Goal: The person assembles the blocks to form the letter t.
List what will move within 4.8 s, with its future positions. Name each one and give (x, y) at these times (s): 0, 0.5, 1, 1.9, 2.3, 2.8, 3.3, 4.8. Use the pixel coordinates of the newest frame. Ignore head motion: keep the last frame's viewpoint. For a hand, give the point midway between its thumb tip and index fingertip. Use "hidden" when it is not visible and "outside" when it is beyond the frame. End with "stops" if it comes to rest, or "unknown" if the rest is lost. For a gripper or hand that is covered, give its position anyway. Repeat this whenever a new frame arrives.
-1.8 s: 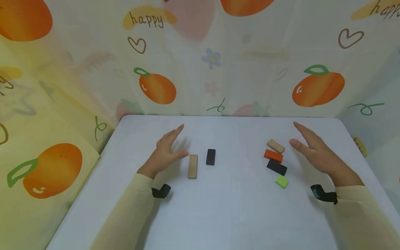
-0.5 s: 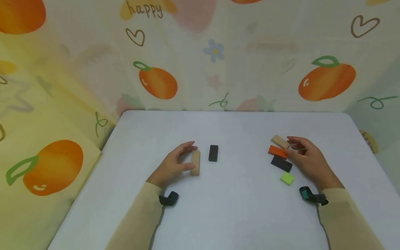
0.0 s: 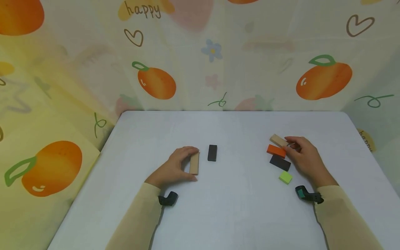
long wooden block: (194, 163) (194, 162) (200, 161) (224, 174) (236, 180) stops
short wooden block: (279, 141) (279, 141) (280, 140) (285, 137) (277, 141) (254, 153) (242, 161) (245, 162)
left hand: (195, 165) (194, 161) (201, 161) (223, 175) (234, 179) (237, 181) (236, 187) (236, 186)
right hand: (280, 142) (281, 141) (279, 141) (284, 138) (276, 141) (253, 153) (240, 159) (241, 163)

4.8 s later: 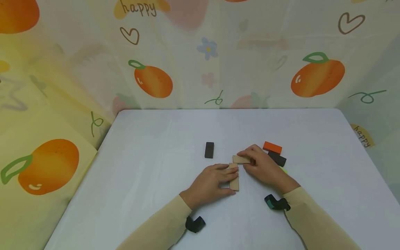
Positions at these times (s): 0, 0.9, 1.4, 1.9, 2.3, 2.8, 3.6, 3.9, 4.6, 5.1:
dark brown block: (209, 150) (209, 150) (209, 150) (209, 150) (206, 148) (212, 154) (217, 158) (220, 158) (224, 158) (225, 158)
left hand: (233, 182) (227, 170) (209, 148) (205, 149) (202, 149) (208, 153) (214, 158) (217, 158) (221, 158) (221, 158)

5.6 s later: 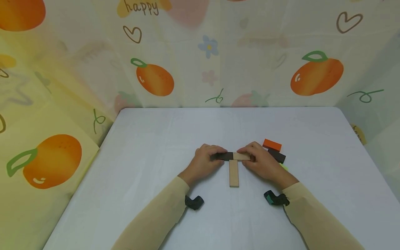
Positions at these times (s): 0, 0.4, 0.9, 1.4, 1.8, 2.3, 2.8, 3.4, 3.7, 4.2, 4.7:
left hand: (222, 156) (226, 160) (235, 171) stops
right hand: (236, 157) (236, 156) (239, 155) (250, 141) (264, 131) (271, 135) (267, 141) (273, 143) (273, 143) (274, 140) (269, 139)

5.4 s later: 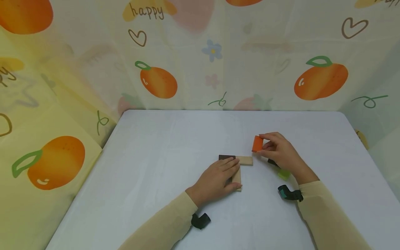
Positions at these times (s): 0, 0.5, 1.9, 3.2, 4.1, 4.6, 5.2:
orange block: (258, 144) (242, 143) (235, 148) stops
right hand: (254, 144) (239, 143) (232, 145) (239, 133) (264, 134) (274, 148) (278, 168)

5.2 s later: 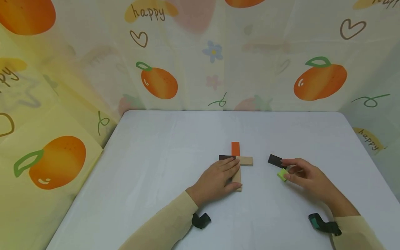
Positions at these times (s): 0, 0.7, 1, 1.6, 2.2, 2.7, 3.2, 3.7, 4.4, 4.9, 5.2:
small lime green block: (283, 175) (283, 176) (282, 177) (281, 178) (267, 184) (255, 195) (252, 197) (244, 198) (241, 198) stops
right hand: (279, 168) (276, 175) (276, 176) (274, 177) (261, 184) (248, 195) (248, 195) (243, 196) (240, 198) (239, 199) (242, 195)

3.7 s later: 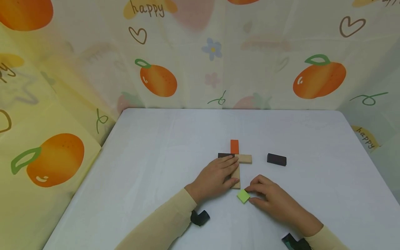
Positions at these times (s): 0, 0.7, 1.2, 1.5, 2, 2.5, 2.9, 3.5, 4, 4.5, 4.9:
right hand: (242, 194) (239, 196) (238, 196) (241, 192) (254, 173) (271, 159) (284, 144) (283, 146) (272, 157) stops

